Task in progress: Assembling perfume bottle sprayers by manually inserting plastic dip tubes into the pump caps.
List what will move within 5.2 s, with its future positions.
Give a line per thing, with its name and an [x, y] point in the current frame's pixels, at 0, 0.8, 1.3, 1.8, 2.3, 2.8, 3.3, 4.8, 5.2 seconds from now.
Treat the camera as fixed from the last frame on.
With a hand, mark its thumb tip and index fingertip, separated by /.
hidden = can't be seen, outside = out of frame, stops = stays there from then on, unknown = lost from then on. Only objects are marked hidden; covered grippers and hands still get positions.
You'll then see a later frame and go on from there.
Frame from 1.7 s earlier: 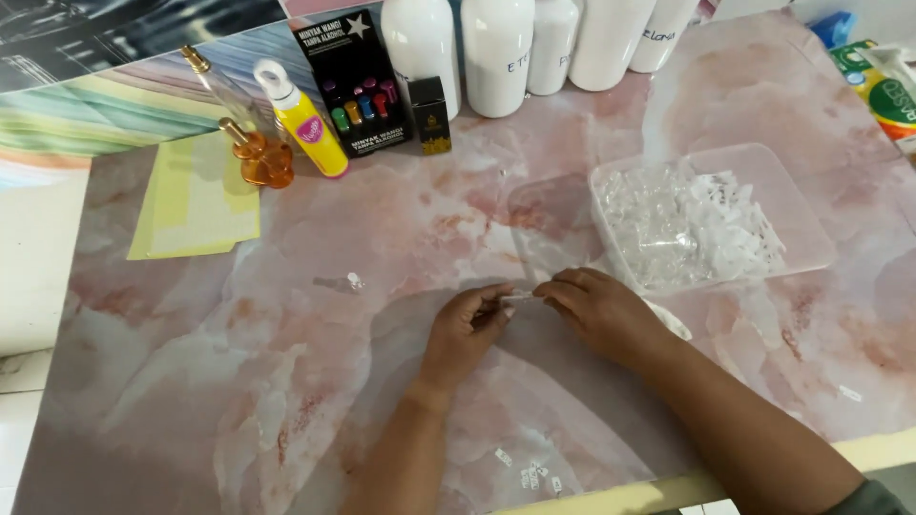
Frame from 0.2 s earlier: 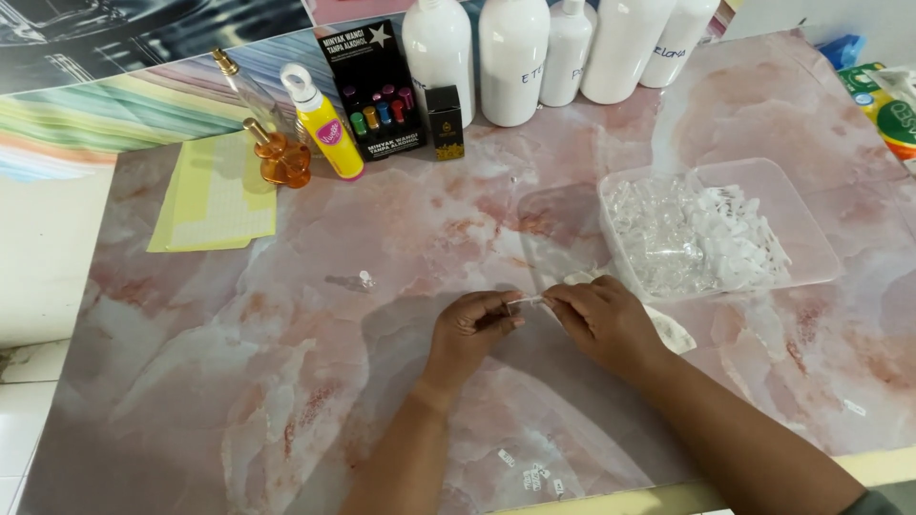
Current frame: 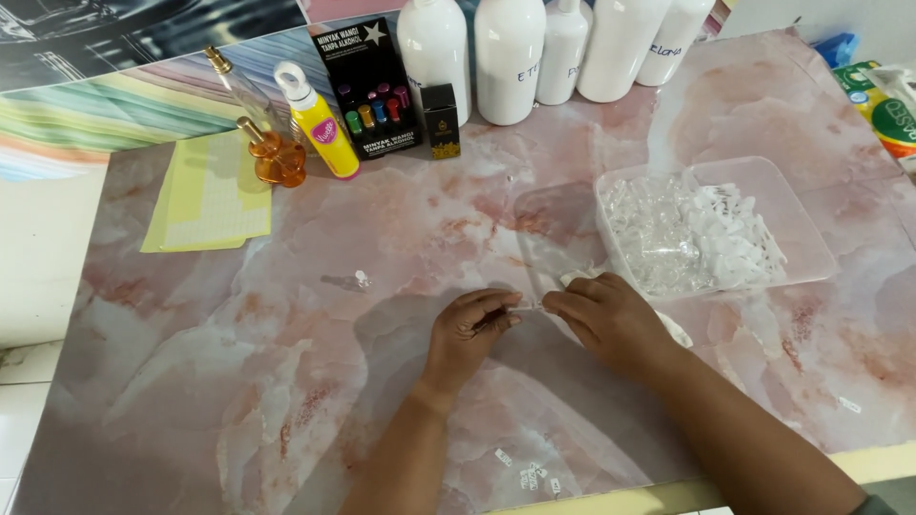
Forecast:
left hand: [519, 314]/[518, 291] [523, 319]/[515, 299] [523, 320]/[517, 298] [525, 324]/[517, 301] [531, 327]/[527, 301] [530, 330]/[526, 303] [524, 317]/[511, 276] [502, 306]/[520, 351] [508, 308]/[518, 345]
right hand: [558, 307]/[543, 298] [553, 273]/[548, 295] [558, 276]/[553, 294] [563, 269]/[553, 290] [553, 285]/[556, 296] [558, 278]/[566, 304] [552, 276]/[556, 300] [557, 305]/[558, 297] [563, 302]/[565, 301]

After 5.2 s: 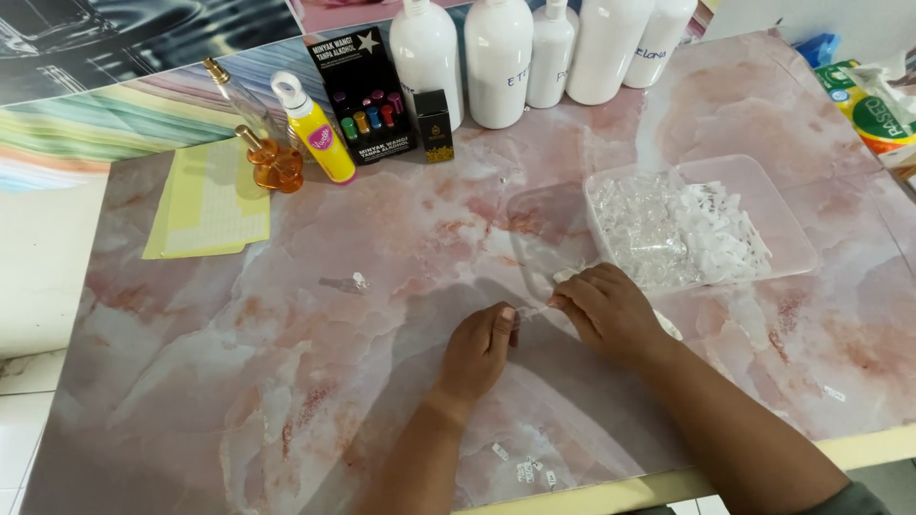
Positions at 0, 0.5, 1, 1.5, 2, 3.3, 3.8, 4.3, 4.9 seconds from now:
small clear plastic sprayer piece: [517, 313] [515, 318] [512, 313] [516, 312] [508, 308] [505, 302] [505, 298] [499, 293] [504, 304]
thin white plastic tube: [538, 309] [533, 314] [532, 302] [535, 304] [535, 297] [521, 300] [529, 290] [526, 281] [542, 296]
left hand: [503, 304]/[513, 340] [504, 304]/[514, 335] [534, 324]/[515, 307] [535, 326]/[519, 309] [506, 303]/[515, 303] [504, 297]/[502, 293] [505, 301]/[507, 291] [505, 297]/[499, 288] [520, 306]/[507, 286]
right hand: [555, 297]/[558, 296] [551, 290]/[546, 306] [544, 280]/[545, 299] [546, 298]/[546, 289] [553, 270]/[552, 292] [544, 308]/[531, 297] [552, 294]/[548, 283] [560, 281]/[544, 273] [557, 285]/[543, 282]

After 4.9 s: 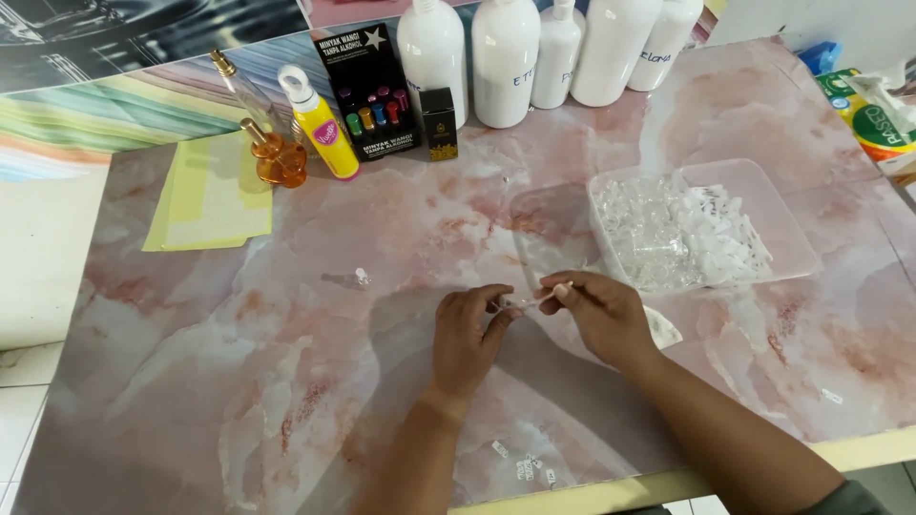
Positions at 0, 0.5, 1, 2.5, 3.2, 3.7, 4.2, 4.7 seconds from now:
right hand: [560, 287]/[545, 283] [546, 304]/[537, 287] [544, 296]/[534, 292] [545, 297]/[541, 296] [540, 295]/[533, 303] [541, 302]/[537, 305] [557, 277]/[547, 284] [557, 294]/[547, 285]

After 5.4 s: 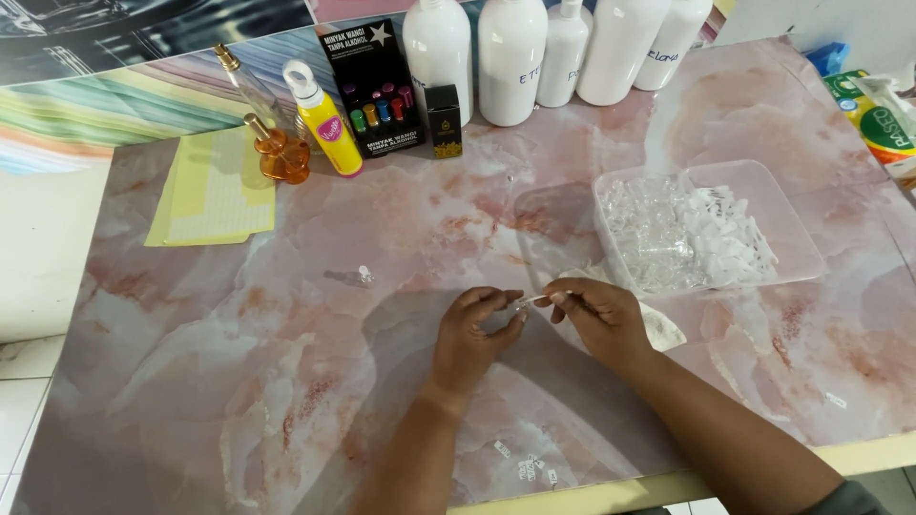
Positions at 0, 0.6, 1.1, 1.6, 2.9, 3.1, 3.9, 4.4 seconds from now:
right hand: [555, 297]/[545, 291] [541, 299]/[533, 299] [539, 308]/[539, 306] [543, 307]/[538, 301] [557, 280]/[542, 275] [544, 311]/[530, 303] [541, 306]/[529, 292] [544, 304]/[541, 298]

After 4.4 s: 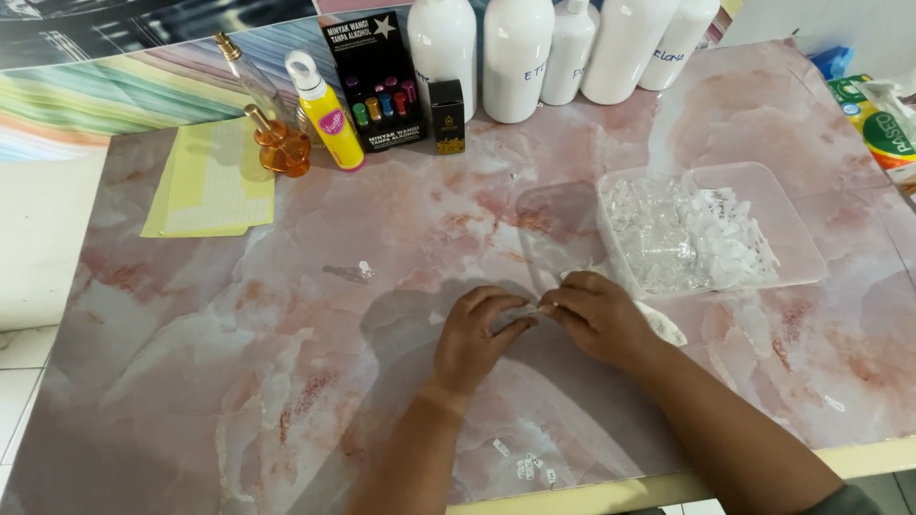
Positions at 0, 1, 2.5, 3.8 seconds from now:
right hand: [547, 302]/[544, 296] [553, 299]/[544, 297] [549, 304]/[549, 301] [555, 279]/[559, 303]

